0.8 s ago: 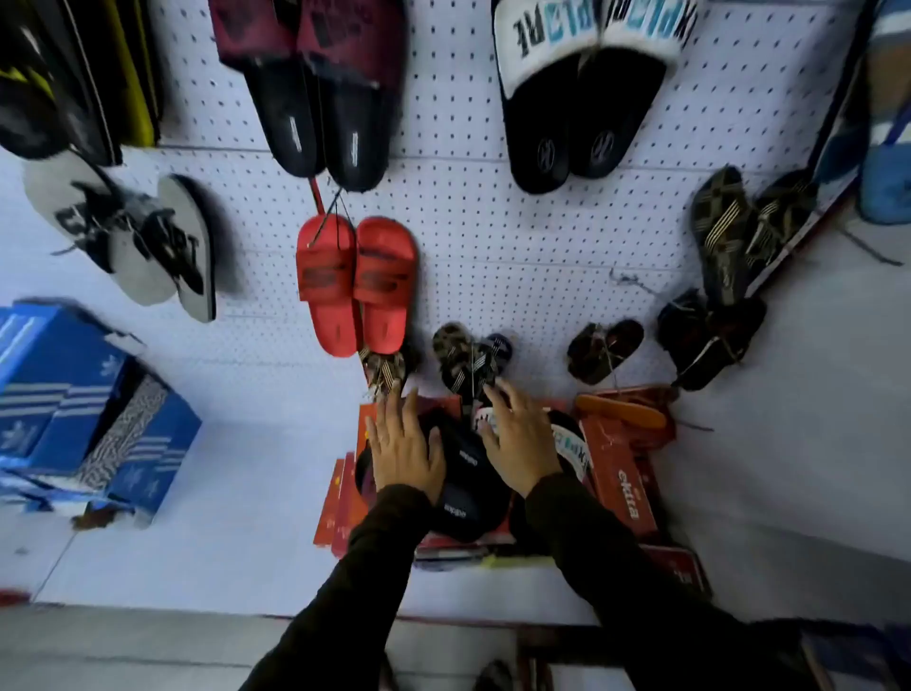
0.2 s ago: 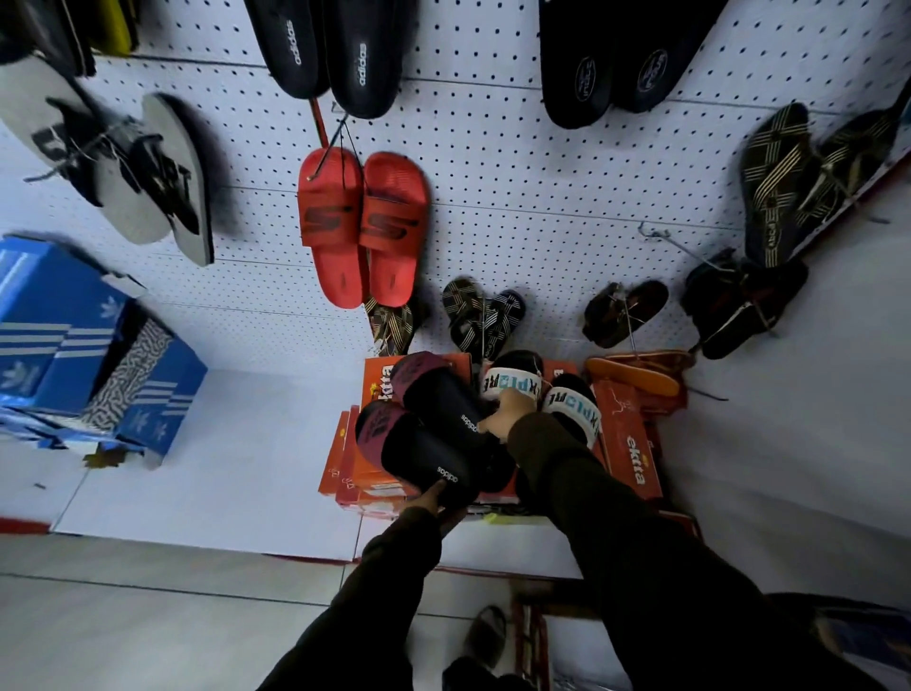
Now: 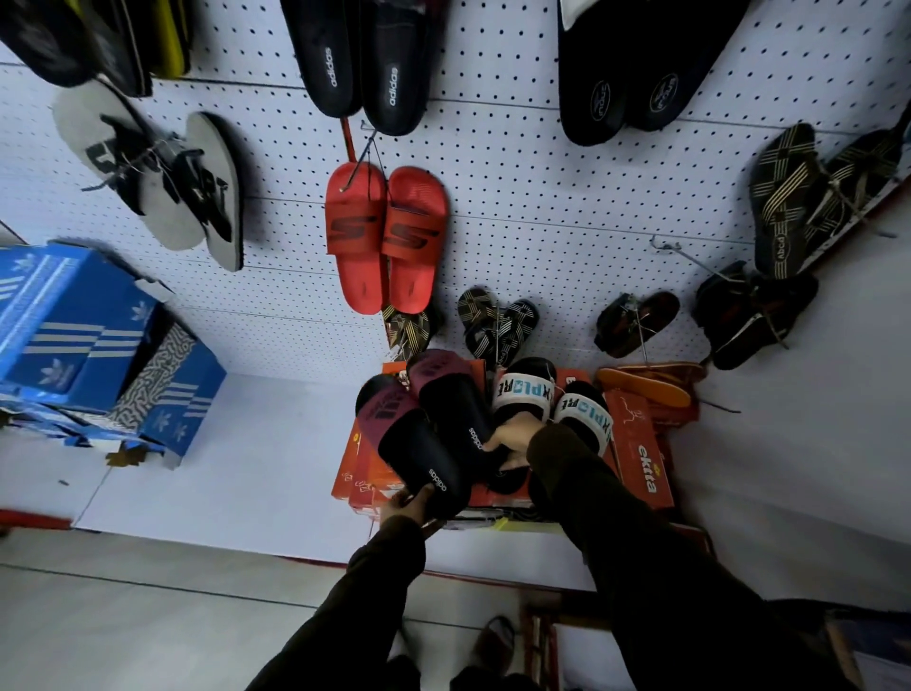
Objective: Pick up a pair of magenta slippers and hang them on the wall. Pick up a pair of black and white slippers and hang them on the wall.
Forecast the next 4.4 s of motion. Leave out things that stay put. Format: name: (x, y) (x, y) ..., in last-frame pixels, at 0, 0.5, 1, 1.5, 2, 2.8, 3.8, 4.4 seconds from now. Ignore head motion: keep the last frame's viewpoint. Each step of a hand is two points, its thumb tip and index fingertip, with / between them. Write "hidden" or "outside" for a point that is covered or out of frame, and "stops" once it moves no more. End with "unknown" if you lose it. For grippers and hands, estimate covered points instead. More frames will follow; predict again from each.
pair of magenta and black Adidas slippers: (437, 430) (378, 296) outside outside outside stops
pair of black and white Explore slippers: (552, 425) hidden hidden hidden hidden (545, 426) (595, 316) outside
left hand: (435, 489)/(425, 490) (351, 378)/(343, 364) (244, 140)/(243, 128) (236, 64)/(236, 61) (307, 176)/(296, 169) (494, 424)/(482, 417) (530, 362)/(516, 355) (597, 128)/(575, 117)
right hand: (484, 452)/(491, 438) (433, 373)/(447, 341) (400, 161)/(431, 117) (379, 93)/(403, 65) (389, 191)/(412, 176) (547, 468)/(576, 460) (610, 390)/(626, 362) (746, 173)/(776, 126)

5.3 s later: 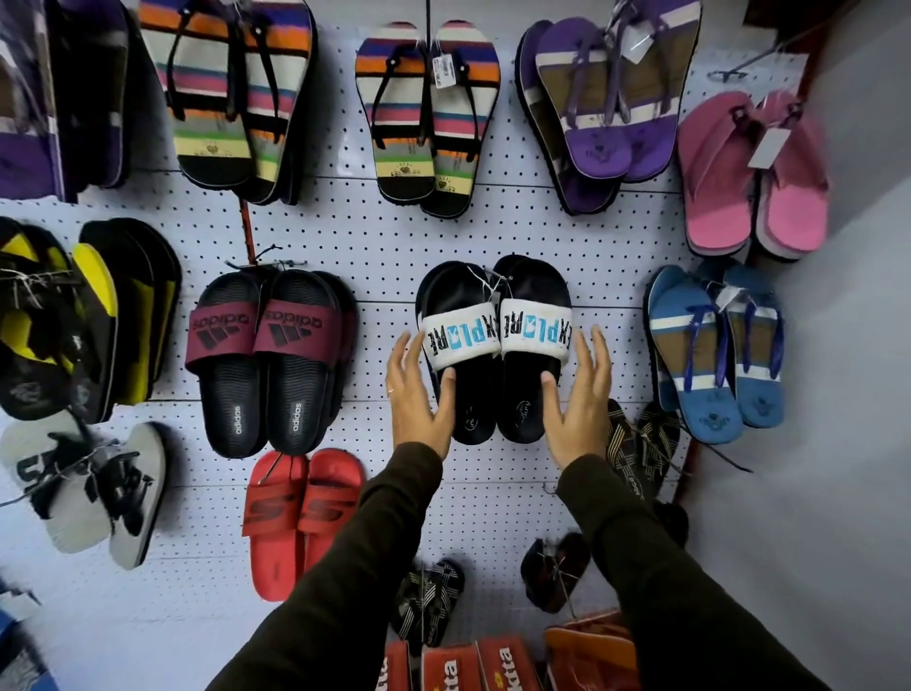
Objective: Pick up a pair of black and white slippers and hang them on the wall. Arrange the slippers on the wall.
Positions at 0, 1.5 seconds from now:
pair of black and white Explore slippers: (497, 350) (463, 342)
left hand: (447, 369)/(422, 334) (227, 373)/(221, 333)
right hand: (550, 372)/(580, 333) (270, 380)/(281, 332)

